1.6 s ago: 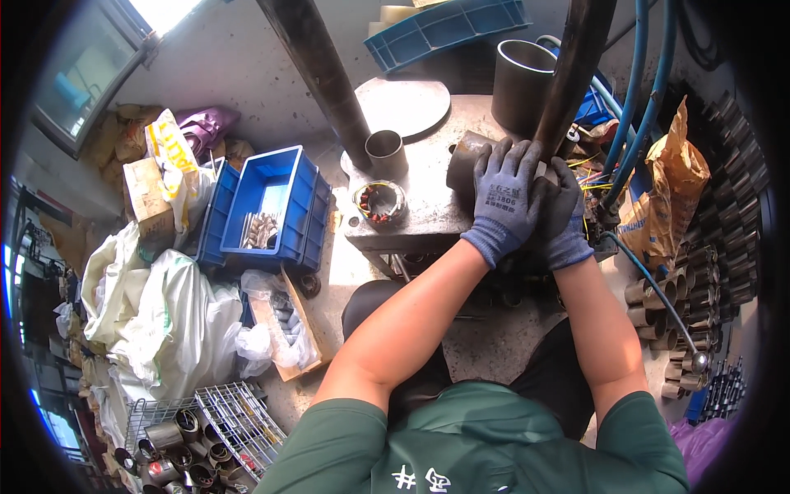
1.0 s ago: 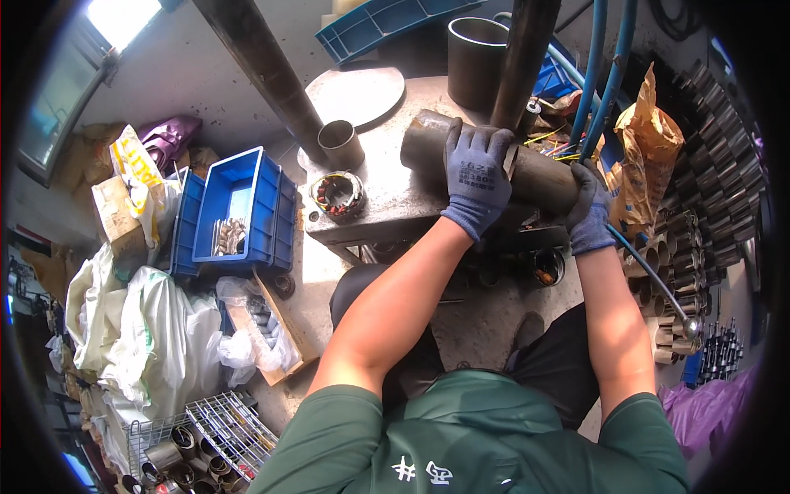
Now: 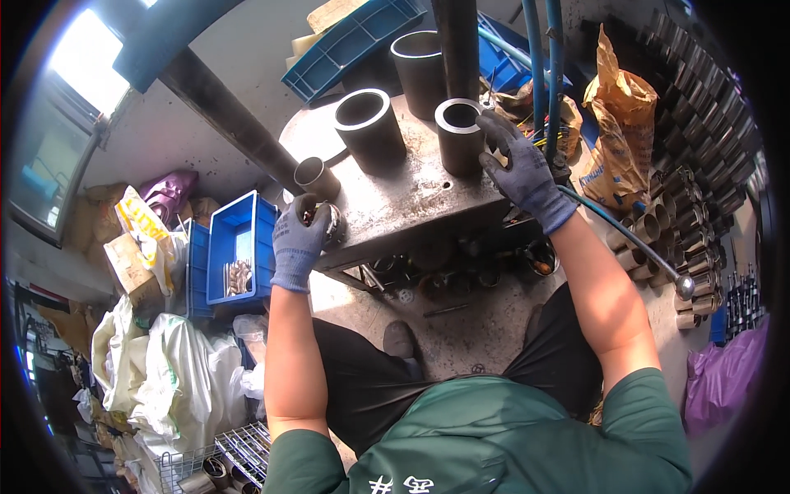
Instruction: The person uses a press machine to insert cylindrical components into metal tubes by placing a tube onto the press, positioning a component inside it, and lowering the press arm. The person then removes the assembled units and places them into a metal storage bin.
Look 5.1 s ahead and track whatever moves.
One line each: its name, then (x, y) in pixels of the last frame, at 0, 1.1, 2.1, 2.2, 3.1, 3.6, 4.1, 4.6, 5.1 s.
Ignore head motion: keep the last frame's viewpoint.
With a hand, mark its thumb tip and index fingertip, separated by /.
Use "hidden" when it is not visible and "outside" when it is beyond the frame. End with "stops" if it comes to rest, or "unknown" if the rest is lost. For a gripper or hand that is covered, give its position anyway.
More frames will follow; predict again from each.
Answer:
ring-shaped stator with copper windings: (323, 225) (479, 245) (620, 430) (618, 434) hidden hidden hidden hidden hidden
left hand: (326, 206)/(317, 200) (458, 256)/(461, 245) (452, 304)/(469, 283) (450, 306)/(467, 285) (421, 305)/(426, 286) (412, 305)/(423, 286) (410, 310)/(419, 291) (417, 307)/(419, 290) (427, 289)/(429, 275)
right hand: (485, 157)/(480, 118) (496, 217)/(490, 252) (628, 426)/(634, 423) (623, 430)/(629, 428) (609, 410)/(613, 413) (599, 390)/(611, 387) (598, 410)/(610, 414) (602, 384)/(606, 388) (566, 243)/(561, 236)

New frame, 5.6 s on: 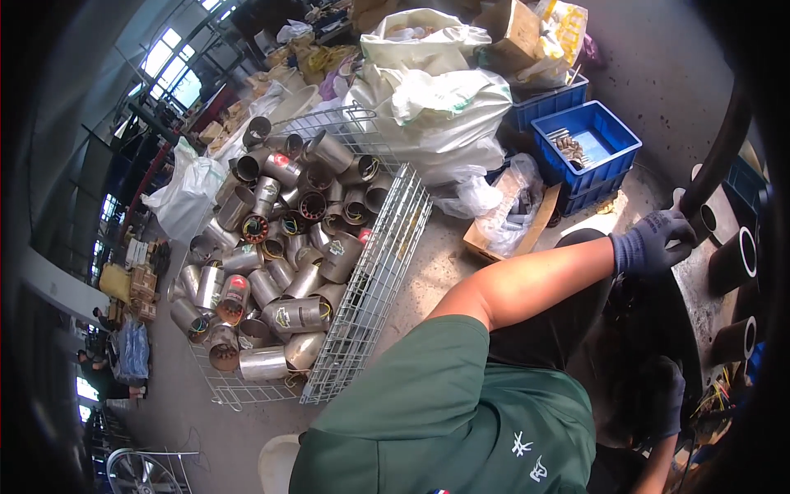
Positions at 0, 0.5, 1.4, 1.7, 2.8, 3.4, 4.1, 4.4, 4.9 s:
shiny steel motor housing: hidden hidden hidden hidden (718, 330) (707, 378) hidden hidden hidden
left hand: (683, 255)/(686, 248) (351, 173)/(350, 175) (332, 211)/(306, 187) (327, 214)/(305, 193) (724, 292)/(731, 285) (724, 325)/(725, 321) (651, 418)/(664, 412) (636, 420)/(649, 417) (636, 418)/(647, 415)
right hand: (659, 375)/(660, 360) (649, 375)/(650, 372) (634, 420)/(636, 422) (632, 419)/(637, 416) (701, 399)/(716, 380) (722, 383)/(731, 377) unknown

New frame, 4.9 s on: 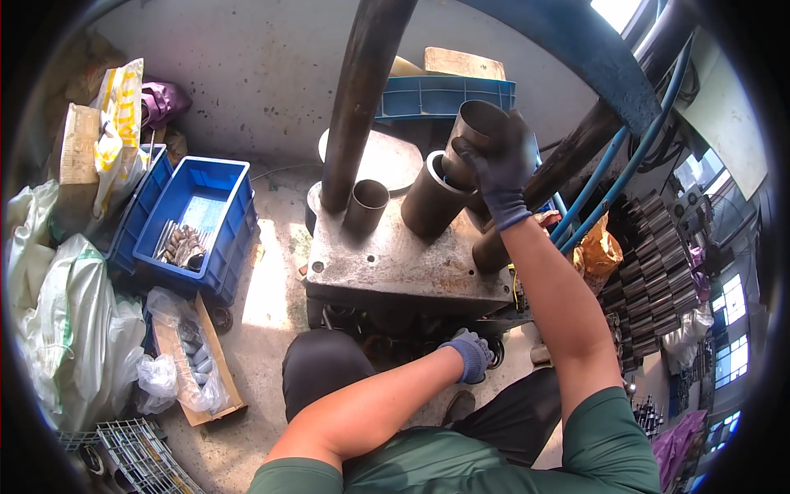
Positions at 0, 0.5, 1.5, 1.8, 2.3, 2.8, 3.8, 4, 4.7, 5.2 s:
narrow thick-walled steel sleeve: (490, 249) (490, 249) (490, 249) (490, 249) (499, 237) (482, 256) (513, 90) (521, 98) (537, 118) (537, 118)
small thin-walled steel tube: (367, 207) (367, 207) (367, 207) (367, 207) (367, 207) (367, 207) (367, 207) (367, 207) (372, 205) (385, 173)
blue press lever with ball knob: (596, 353) (596, 353) (596, 353) (586, 351) (584, 300) (592, 305) (597, 316) (599, 316) stops
left hand: (478, 379)/(482, 359) (478, 380)/(483, 359) (468, 378)/(474, 355) (467, 376)/(493, 339) (495, 264)/(476, 213) (486, 255)/(470, 231) (502, 78)/(463, 42) (502, 85)/(468, 52) (373, 178)/(318, 163) (377, 172)/(342, 148)
right hand: (456, 146)/(513, 108) (461, 143)/(505, 117) (567, 319)/(575, 295) (631, 385)/(637, 372) (656, 288)/(647, 284) (658, 278)/(655, 273) (657, 285)/(663, 275) (660, 285)/(664, 274) (671, 293)/(671, 275) (660, 274)/(670, 261)

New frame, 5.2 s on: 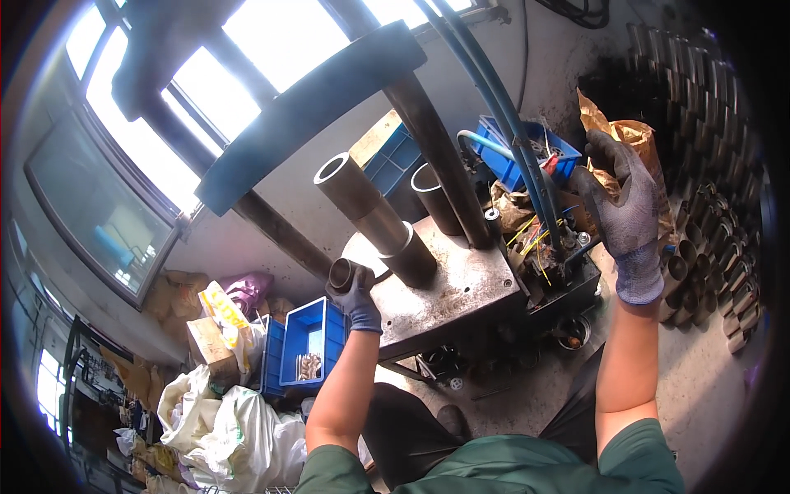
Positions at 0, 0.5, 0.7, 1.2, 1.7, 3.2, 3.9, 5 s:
small thin-walled steel tube: (346, 277) (311, 155) (316, 151) (317, 154) (321, 159) (334, 170) (334, 173) (344, 188)
blue press lever with ball knob: (588, 247) (578, 266) (568, 277) (597, 318) (597, 320) (566, 256) (586, 321) (586, 319)
left hand: (354, 272)/(330, 273) (323, 148)/(303, 146) (338, 149)/(316, 160) (341, 148)/(320, 161) (346, 151)/(323, 163) (359, 163)/(334, 172) (359, 165)/(334, 174) (367, 179)/(343, 187)
right hand: (574, 168)/(595, 129) (580, 212)/(591, 214) (587, 284)/(592, 255) (602, 400)/(620, 382) (606, 391)/(624, 387) (584, 185)/(562, 129) (601, 396)/(615, 391) (601, 391)/(617, 388)

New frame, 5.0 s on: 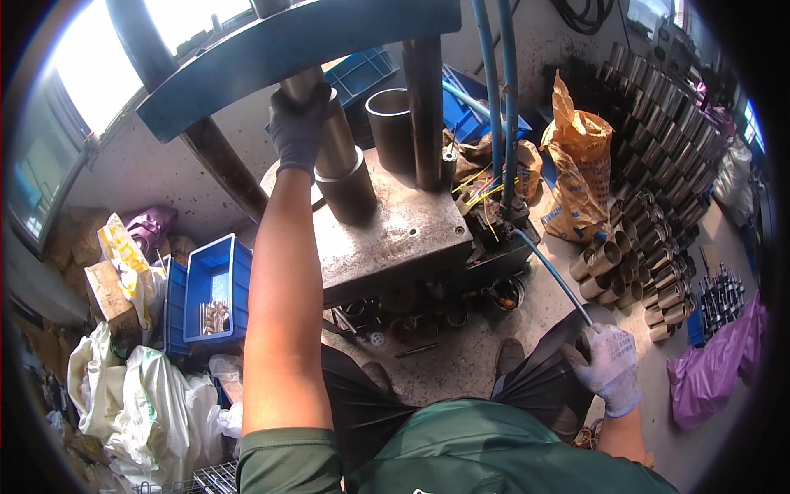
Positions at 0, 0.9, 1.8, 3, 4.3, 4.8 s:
small thin-walled steel tube: (302, 89) (305, 106) (295, 111) hidden (304, 236) (304, 236)
shiny steel motor housing: (333, 146) (333, 146) (332, 142) (292, 125) (373, 241) (408, 249)
blue press lever with ball knob: (555, 277) (554, 276) (559, 184) (562, 191) (572, 255) (572, 255)
left hand: (329, 87)/(292, 95) (332, 100)/(292, 97) (332, 107)/(312, 99) (298, 128)/(274, 108) (314, 227)/(354, 208) (366, 232)/(395, 221)
right hand: (568, 350)/(587, 348) (567, 347)/(588, 345) (564, 96)/(570, 45) (573, 113)/(578, 96) (432, 260)/(411, 264) (457, 239)/(413, 258)

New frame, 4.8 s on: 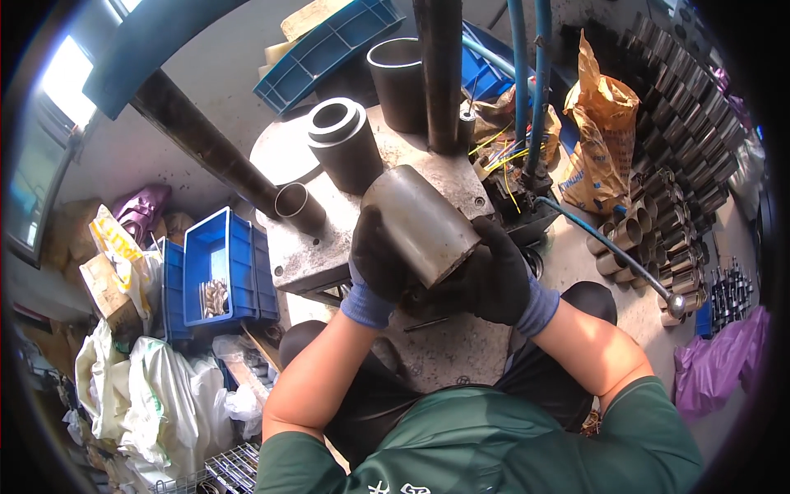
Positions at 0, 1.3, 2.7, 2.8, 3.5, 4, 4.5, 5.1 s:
wide thick-walled dark steel sleeve: (347, 153) (347, 153) (347, 153) (347, 153) (347, 153) (343, 161) (416, 171) (421, 182)
narrow thick-walled steel sleeve: (333, 120) (333, 120) (333, 120) (333, 120) (333, 120) (317, 129) (361, 164) (364, 187)
shiny steel motor housing: (420, 226) (430, 239) (31, 336) (39, 364) hidden hidden hidden hidden
left hand: (369, 208)/(404, 193) (440, 265)/(417, 213) (78, 381)/(84, 374) (91, 361)/(95, 350) (344, 190)/(343, 181) (311, 192)/(314, 188) (347, 174)/(340, 168) (369, 194)/(338, 168)
right hand: (480, 218)/(426, 237) (490, 253)/(496, 209) (464, 253)/(456, 234) (462, 253)/(453, 236) (439, 219)/(427, 181) (313, 148)/(307, 101) (429, 151)/(445, 120) (441, 153)/(454, 129)

